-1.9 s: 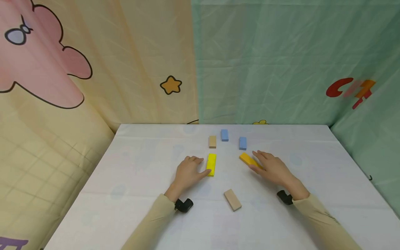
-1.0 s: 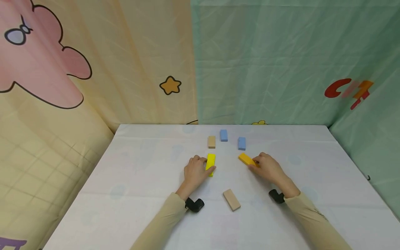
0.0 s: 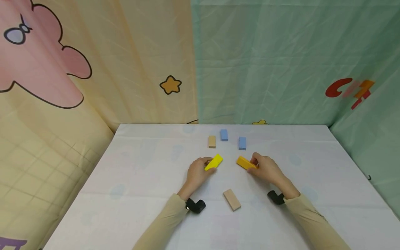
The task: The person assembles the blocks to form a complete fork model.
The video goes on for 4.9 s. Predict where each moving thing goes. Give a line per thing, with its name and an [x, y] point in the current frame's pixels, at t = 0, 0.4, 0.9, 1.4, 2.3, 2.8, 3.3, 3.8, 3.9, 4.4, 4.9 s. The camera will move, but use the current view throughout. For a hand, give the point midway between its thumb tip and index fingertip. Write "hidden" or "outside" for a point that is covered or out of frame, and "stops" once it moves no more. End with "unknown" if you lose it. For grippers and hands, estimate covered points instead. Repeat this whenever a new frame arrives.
long yellow block: [213, 164] [213, 166] [215, 168] [224, 170] [229, 170] stops
long orange block: [247, 165] [247, 164] [247, 165] [247, 165] [246, 162] [245, 160] [242, 157] [234, 153] [232, 152] [227, 153] [228, 152]
left hand: [213, 165] [212, 164] [213, 167] [222, 170] [225, 168] [229, 176] stops
right hand: [249, 168] [250, 168] [250, 168] [250, 168] [249, 165] [247, 164] [244, 159] [236, 153] [234, 153] [229, 153] [228, 151]

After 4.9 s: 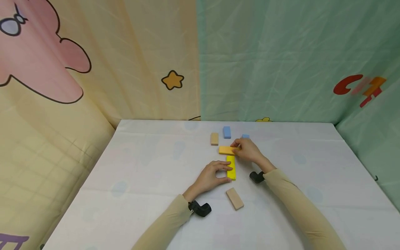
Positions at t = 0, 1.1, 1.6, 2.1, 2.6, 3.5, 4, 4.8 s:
right hand: [231, 150] [234, 152] [233, 153] [233, 154] [233, 153] [235, 155] [238, 181] [236, 202]

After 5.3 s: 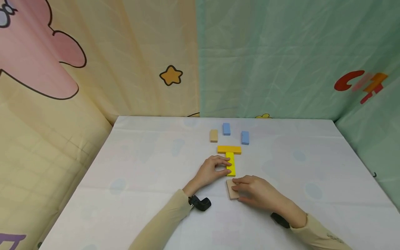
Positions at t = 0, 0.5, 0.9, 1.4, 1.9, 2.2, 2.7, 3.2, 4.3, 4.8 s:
left hand: [230, 169] [230, 169] [230, 170] [230, 169] [228, 167] [227, 168] [232, 179] stops
right hand: [235, 195] [234, 193] [234, 192] [233, 191] [236, 188] [237, 188] [240, 184] [239, 182] [246, 145] [240, 145]

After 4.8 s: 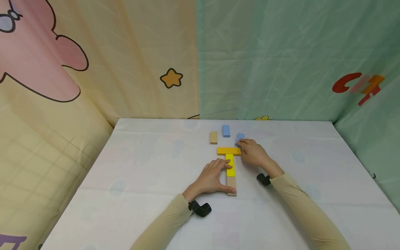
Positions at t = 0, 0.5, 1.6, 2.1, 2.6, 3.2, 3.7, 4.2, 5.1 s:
small blue block: [226, 131] [226, 131] [226, 131] [226, 131] [226, 131] [226, 131] [227, 133] [227, 138] [228, 141]
right hand: [239, 146] [239, 149] [239, 150] [238, 150] [238, 150] [233, 138] [230, 139] [229, 145] [229, 149]

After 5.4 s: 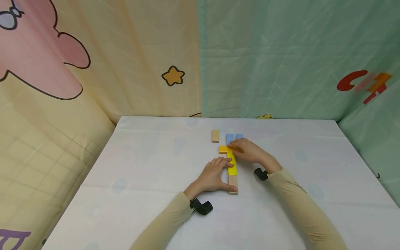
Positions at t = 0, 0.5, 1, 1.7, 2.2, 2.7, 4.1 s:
left hand: [234, 178] [234, 179] [235, 179] [224, 150] [221, 147] [224, 149] [226, 151]

